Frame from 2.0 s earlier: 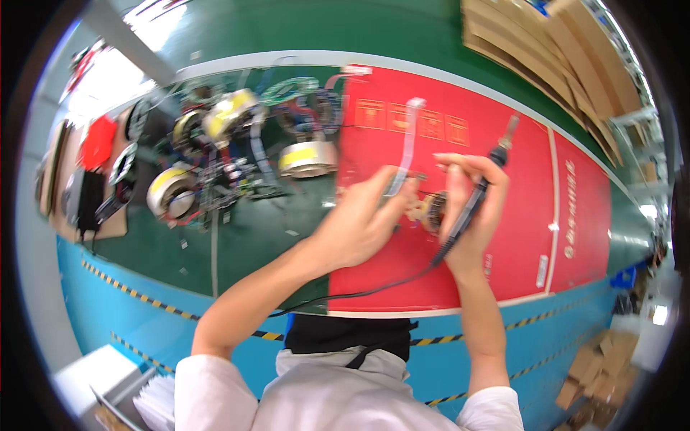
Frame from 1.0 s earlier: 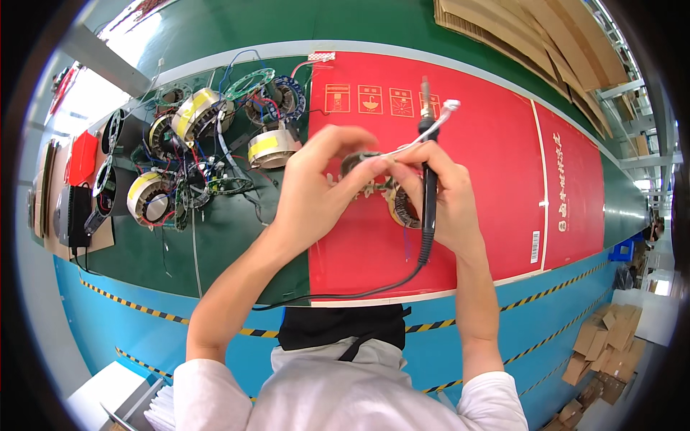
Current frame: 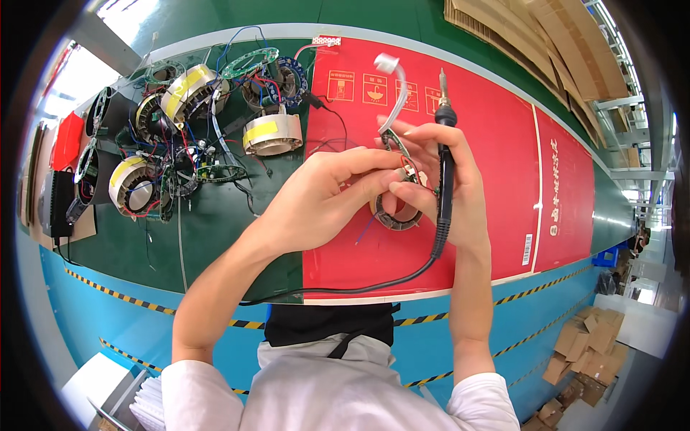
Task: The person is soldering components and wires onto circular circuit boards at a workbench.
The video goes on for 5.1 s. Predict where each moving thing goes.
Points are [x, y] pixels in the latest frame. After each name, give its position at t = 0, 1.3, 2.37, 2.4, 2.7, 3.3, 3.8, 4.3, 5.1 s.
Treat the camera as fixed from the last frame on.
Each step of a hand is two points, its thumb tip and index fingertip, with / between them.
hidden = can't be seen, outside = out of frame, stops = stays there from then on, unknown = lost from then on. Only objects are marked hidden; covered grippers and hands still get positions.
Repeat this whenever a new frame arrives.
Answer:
black soldering iron: [445, 162] [449, 158] [503, 154] [499, 153] [489, 141] [559, 200] [588, 258] [504, 154] [484, 152]
green ring circuit board with white cable: [401, 156] [397, 164] [490, 117] [487, 117] [468, 126] [416, 164] [416, 164] [374, 75] [377, 75]
round motor stator with yellow tape: [396, 207] [396, 207] [396, 207] [396, 207] [396, 207] [439, 245] [508, 218] [544, 201] [544, 201]
round motor stator with yellow tape: [136, 185] [136, 185] [136, 185] [136, 185] [136, 185] [136, 185] [136, 185] [136, 185] [86, 193]
left hand: [390, 177]/[401, 171] [373, 208]/[374, 186] [360, 153]/[365, 157] [360, 151]/[365, 154] [359, 148]/[371, 159] [421, 262]/[445, 226] [478, 211]/[490, 175] [398, 122]/[410, 90] [111, 193]/[86, 195]
right hand: [389, 193]/[411, 130] [385, 200]/[406, 139] [470, 122]/[510, 110] [467, 121]/[506, 109] [436, 127]/[484, 105] [549, 169]/[562, 159] [580, 267]/[590, 224] [495, 149]/[494, 124] [464, 144]/[467, 123]

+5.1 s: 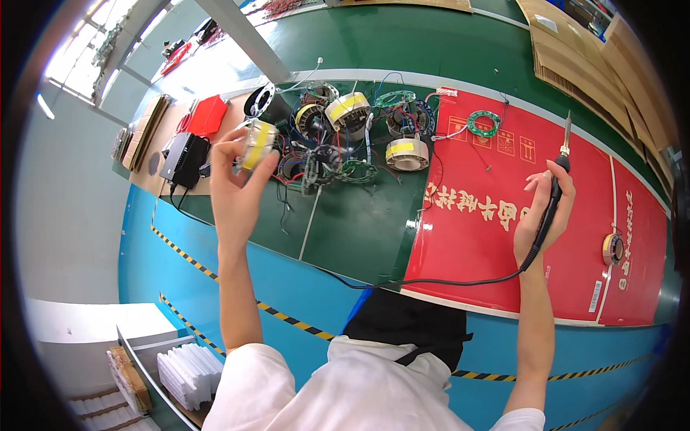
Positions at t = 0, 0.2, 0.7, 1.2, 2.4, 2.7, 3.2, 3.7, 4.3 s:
black soldering iron: [557, 185] [560, 187] [550, 188] [554, 192] [586, 193] [561, 181] [531, 179] [583, 181] [519, 269]
round motor stator with yellow tape: [257, 145] [233, 114] [300, 102] outside [488, 182] [489, 182] [489, 180] [495, 189] [463, 250]
green ring circuit board with capacitor and wires: hidden hidden hidden outside [487, 226] [484, 227] [484, 227] [484, 227] [505, 232]
left hand: [273, 156]/[248, 150] [255, 122]/[219, 118] [307, 110]/[291, 91] outside [476, 171]/[474, 156] [473, 174]/[471, 161] [473, 170]/[465, 162] [477, 226]/[486, 218] [487, 218]/[491, 211]
right hand: [543, 178]/[545, 162] [546, 180]/[550, 164] [533, 176]/[539, 159] [542, 182]/[545, 161] [578, 177]/[576, 161] [542, 167]/[548, 155] [499, 176]/[516, 155] [568, 166]/[565, 154] [487, 249]/[509, 248]

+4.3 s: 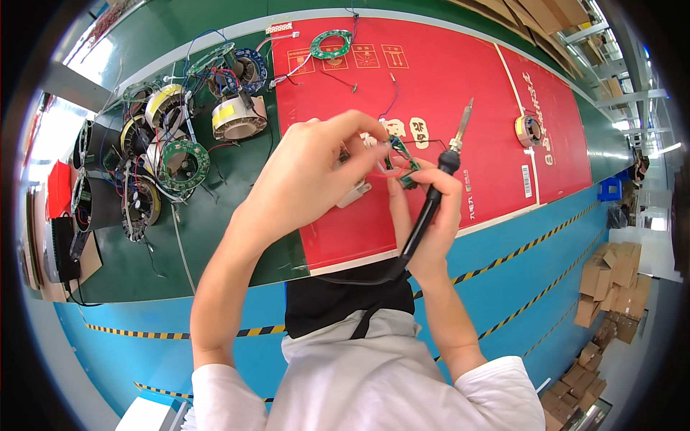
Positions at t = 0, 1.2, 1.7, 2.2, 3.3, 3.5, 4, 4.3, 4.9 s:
black soldering iron: [436, 192] [433, 206] [418, 205] [420, 213] [451, 257] [451, 257] [454, 255] [466, 251] [431, 207]
green ring circuit board with capacitor and wires: [402, 157] [412, 172] [399, 174] [406, 184] [408, 194] [409, 196] [409, 195] [408, 187] [401, 175]
left hand: [372, 151]/[374, 139] [389, 166]/[376, 166] [378, 167]/[372, 163] [382, 180]/[380, 180] unknown
right hand: [387, 184]/[414, 173] [401, 190]/[424, 187] [384, 202]/[405, 191] [387, 217]/[406, 199] [443, 272]/[441, 247] [443, 273]/[441, 246] [446, 270]/[442, 245] [456, 265]/[454, 236] [388, 208]/[426, 187]

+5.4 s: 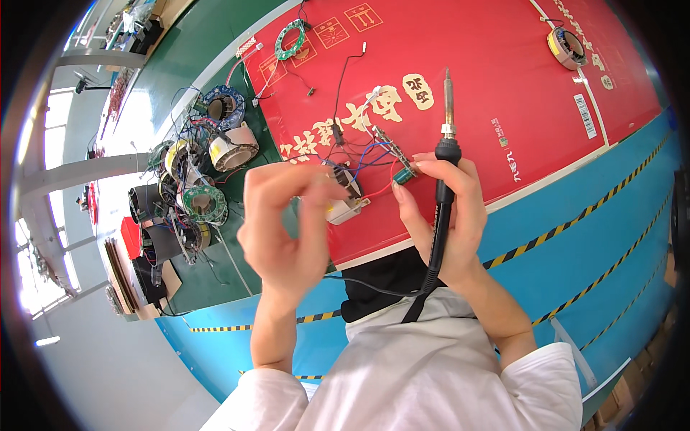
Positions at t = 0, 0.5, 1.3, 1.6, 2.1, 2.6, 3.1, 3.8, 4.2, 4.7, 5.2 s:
black soldering iron: [445, 180] [443, 185] [506, 243] [488, 264] [477, 264] [489, 253] [426, 155] [497, 149] [461, 130] [369, 48] [360, 53]
green ring circuit board with capacitor and wires: [395, 154] [396, 155] [416, 174] [415, 175] [414, 177] [416, 171] [387, 141] [429, 137] [389, 109] [338, 92] [343, 95]
left hand: [326, 183]/[320, 169] [380, 182]/[376, 174] [398, 188]/[395, 192] [398, 190]/[391, 200] [398, 190]/[389, 204] [395, 187]/[386, 202] [314, 139]/[306, 138] [354, 181]/[337, 175] [367, 123]/[357, 94] [322, 94]/[306, 74] [296, 89]/[297, 84]
right hand: [399, 191]/[423, 161] [399, 193]/[424, 160] [508, 274]/[485, 238] [501, 300]/[471, 270] [485, 296]/[458, 267] [497, 284]/[469, 254] [385, 178]/[410, 140] [453, 145]/[476, 122] [406, 141]/[424, 115] [333, 83]/[344, 38] [342, 91]/[335, 44]

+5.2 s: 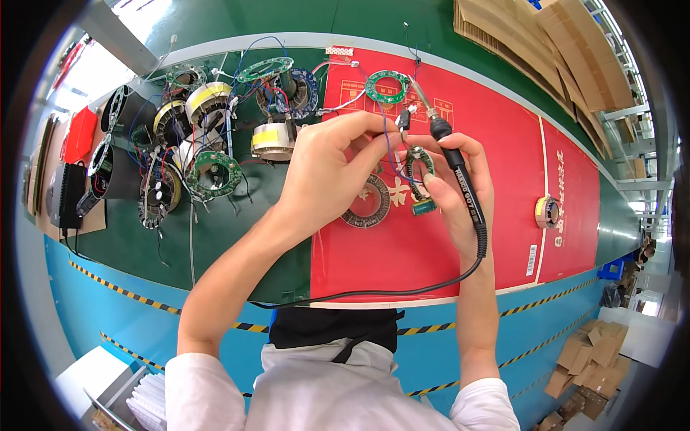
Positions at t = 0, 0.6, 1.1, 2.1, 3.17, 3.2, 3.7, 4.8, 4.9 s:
black soldering iron: [456, 162] [458, 165] [449, 169] [452, 172] [460, 174] [460, 173] [459, 176] [442, 174] [436, 175]
green ring circuit board with capacitor and wires: [420, 178] [425, 176] [419, 182] [423, 190] [425, 182] [424, 181] [419, 182] [414, 194] [410, 195]
left hand: [387, 142]/[388, 137] [397, 177]/[411, 148] [394, 187]/[409, 155] [394, 199]/[409, 166] [387, 181]/[411, 150] [387, 181]/[410, 150] [399, 197]/[404, 175] [381, 189]/[399, 169] [378, 190]/[395, 172]
right hand: [424, 176]/[441, 136] [431, 177]/[445, 140] [416, 182]/[433, 150] [417, 187]/[434, 152] [422, 187]/[451, 154] [419, 188]/[450, 153] [411, 205]/[450, 157] [412, 185]/[426, 154] [408, 188]/[420, 157]

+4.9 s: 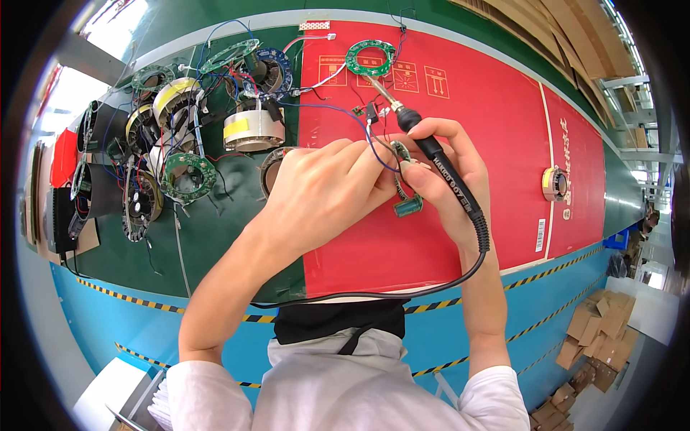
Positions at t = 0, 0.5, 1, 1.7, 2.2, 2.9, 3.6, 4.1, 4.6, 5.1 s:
black soldering iron: [432, 150] [439, 147] [447, 146] [470, 134] [472, 141] [517, 149] [533, 177] [523, 311] [479, 263] [480, 234]
round motor stator with yellow tape: [281, 175] [281, 175] [281, 175] [281, 175] [281, 175] [281, 175] [313, 171] [544, 165] [566, 170] [566, 170]
green ring circuit board with capacitor and wires: [404, 175] [411, 174] [413, 167] [434, 152] [423, 156] [385, 53] [413, 57] stops
left hand: [370, 170]/[385, 149] [374, 173]/[390, 148] [383, 168]/[394, 136] [386, 159]/[394, 137] [401, 195]/[424, 135] [376, 79]/[384, 33] [315, 204]/[335, 136] [521, 181]/[545, 134] [362, 176]/[373, 143] [131, 216]/[131, 209]
right hand: [401, 167]/[413, 130] [408, 165]/[419, 128] [408, 168]/[428, 128] [454, 135]/[459, 105] [420, 164]/[465, 110] [484, 133]/[510, 116] [517, 164]/[538, 151] [511, 314]/[522, 304] [468, 269]/[475, 243] [470, 227]/[470, 214]

